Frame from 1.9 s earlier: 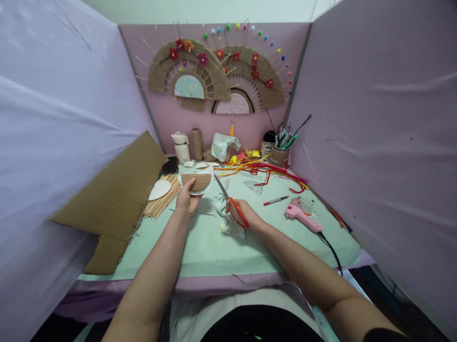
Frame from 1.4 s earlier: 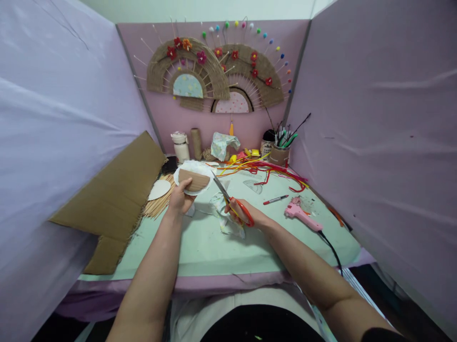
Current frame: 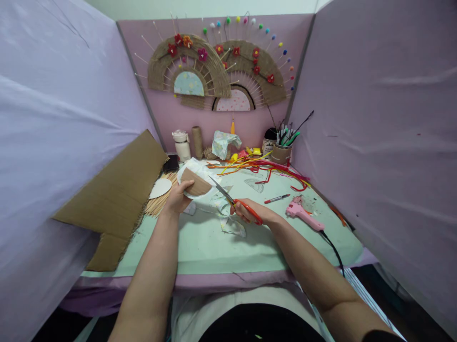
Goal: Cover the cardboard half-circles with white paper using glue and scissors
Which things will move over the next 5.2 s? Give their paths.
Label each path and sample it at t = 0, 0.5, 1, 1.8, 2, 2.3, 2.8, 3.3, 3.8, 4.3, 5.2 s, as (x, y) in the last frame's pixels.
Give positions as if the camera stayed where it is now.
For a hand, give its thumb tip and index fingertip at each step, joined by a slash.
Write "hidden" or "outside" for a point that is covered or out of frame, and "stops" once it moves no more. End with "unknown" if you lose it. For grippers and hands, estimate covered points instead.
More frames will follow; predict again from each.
cardboard half-circle with white paper: (195, 182) (195, 183) (195, 183) (198, 184) (199, 184) (200, 184) (203, 187) (205, 189) (207, 190) (208, 193) (209, 195)
left hand: (195, 181)/(195, 172) (195, 181)/(195, 173) (195, 181)/(195, 173) (198, 183)/(199, 174) (198, 183)/(198, 173) (199, 183)/(198, 173) (202, 186)/(203, 177) (204, 188)/(206, 180) (207, 190)/(208, 182) (208, 192)/(209, 183) (207, 187)/(210, 183)

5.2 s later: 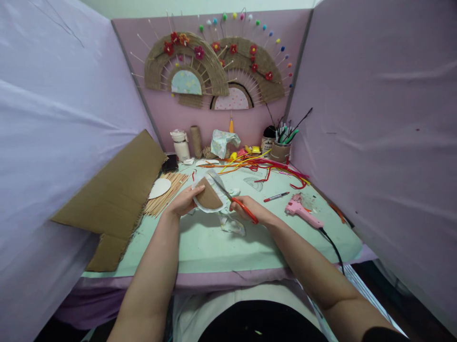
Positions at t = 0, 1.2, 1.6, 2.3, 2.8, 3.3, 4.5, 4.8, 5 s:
cardboard half-circle with white paper: (208, 195) (207, 202) (205, 204) (217, 192) (230, 200) (228, 205) (221, 190) (219, 190) (213, 186)
red and yellow handled scissors: (231, 199) (232, 199) (236, 195) (240, 195) stops
left hand: (206, 186)/(209, 183) (209, 191)/(211, 191) (208, 192)/(209, 192) (213, 185)/(215, 182) (227, 192)/(229, 190) (228, 193)/(230, 192) (221, 186)/(224, 184) (220, 187)/(222, 184) (214, 183)/(215, 179)
right hand: (230, 205)/(232, 212) (232, 206)/(234, 212) (232, 199)/(238, 207) (238, 188)/(238, 191) (231, 189)/(234, 196) (229, 196)/(231, 201) (232, 190)/(235, 196) (230, 192)/(232, 198) (239, 187)/(239, 193)

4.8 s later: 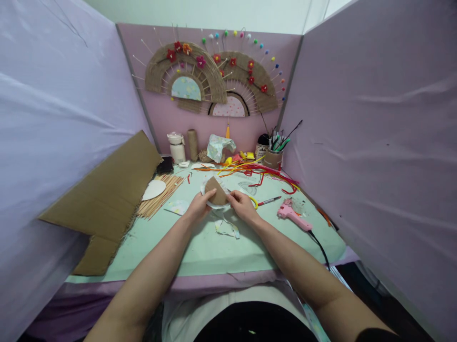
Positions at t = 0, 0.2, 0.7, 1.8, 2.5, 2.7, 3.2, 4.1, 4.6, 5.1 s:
cardboard half-circle with white paper: (216, 193) (210, 189) (200, 184) (192, 182) (193, 182) (193, 182) (194, 182) (194, 182) (198, 183) (200, 183)
red and yellow handled scissors: (238, 198) (237, 198) (235, 198) (228, 199) (224, 199) (225, 199) stops
left hand: (217, 190)/(219, 188) (211, 186)/(212, 182) (198, 182)/(197, 176) (191, 178)/(191, 173) (192, 179)/(193, 173) (193, 179)/(194, 173) (193, 179)/(194, 173) (193, 179)/(192, 173) (198, 180)/(196, 173) (200, 181)/(200, 175)
right hand: (227, 195)/(228, 201) (235, 190)/(234, 197) (241, 204)/(244, 205) (223, 206)/(227, 206) (221, 208)/(230, 207) stops

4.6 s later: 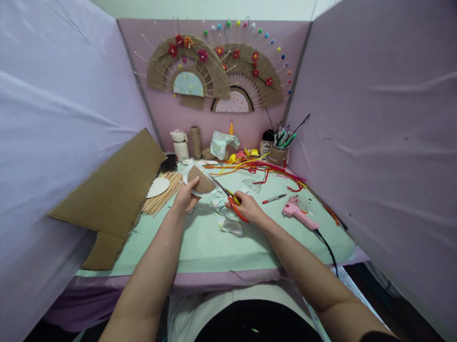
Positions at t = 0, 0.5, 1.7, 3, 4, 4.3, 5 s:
cardboard half-circle with white paper: (201, 181) (202, 181) (203, 181) (204, 181) (208, 183) (209, 184) (211, 185)
left hand: (201, 178)/(199, 171) (202, 178)/(202, 172) (202, 178)/(202, 171) (203, 179)/(203, 171) (204, 178)/(205, 172) (205, 179)/(208, 174) (208, 181)/(211, 175)

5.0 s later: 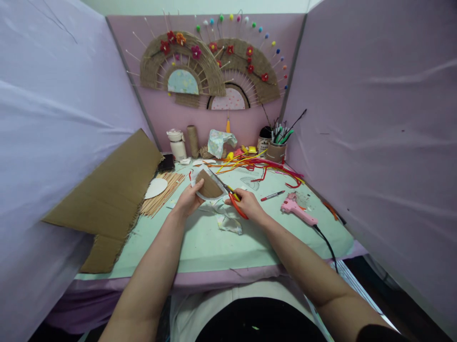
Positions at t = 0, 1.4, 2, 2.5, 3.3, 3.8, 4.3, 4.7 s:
cardboard half-circle with white paper: (208, 184) (210, 186) (211, 189) (212, 190) (206, 186) (205, 185) (221, 194) (220, 197)
red and yellow handled scissors: (231, 193) (231, 193) (232, 193) (232, 192) (237, 193) (238, 195) (242, 197) (242, 197)
left hand: (205, 180)/(208, 174) (207, 181)/(210, 176) (209, 183)/(212, 179) (211, 184)/(214, 181) (202, 179)/(205, 175) (202, 180)/(204, 175) (220, 188)/(221, 184) (221, 189)/(222, 186)
right hand: (225, 200)/(235, 202) (225, 200)/(234, 203) (225, 201)/(233, 201) (227, 200)/(234, 201) (237, 199)/(241, 199) (240, 197)/(243, 196) (226, 183)/(224, 189) (225, 188)/(226, 195)

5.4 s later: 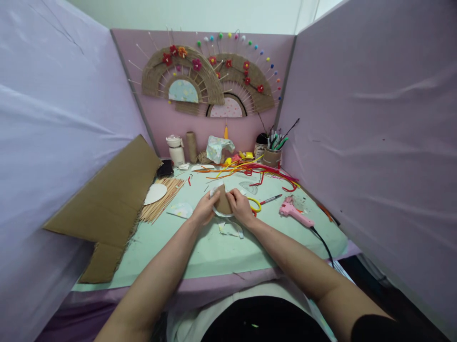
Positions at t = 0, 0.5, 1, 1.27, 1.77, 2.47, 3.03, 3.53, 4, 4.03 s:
cardboard half-circle with white paper: (223, 201) (224, 199) (223, 200) (225, 201) (227, 199) (230, 209) (227, 211) (230, 192) (213, 187) (211, 186)
left hand: (220, 190)/(224, 189) (219, 191)/(226, 192) (214, 189)/(222, 198) (219, 190)/(224, 198) (224, 192)/(226, 195) (231, 201)/(231, 202) (228, 201)/(229, 202) (230, 202)/(232, 191) (215, 186)/(215, 184) (213, 185)/(213, 183)
right hand: (228, 193)/(229, 199) (231, 191)/(232, 198) (231, 194)/(233, 200) (231, 195)/(234, 201) (235, 191)/(235, 197) (232, 195)/(230, 191) (230, 197)/(229, 191) (237, 187)/(238, 185) (235, 189)/(236, 191) (236, 190)/(238, 192)

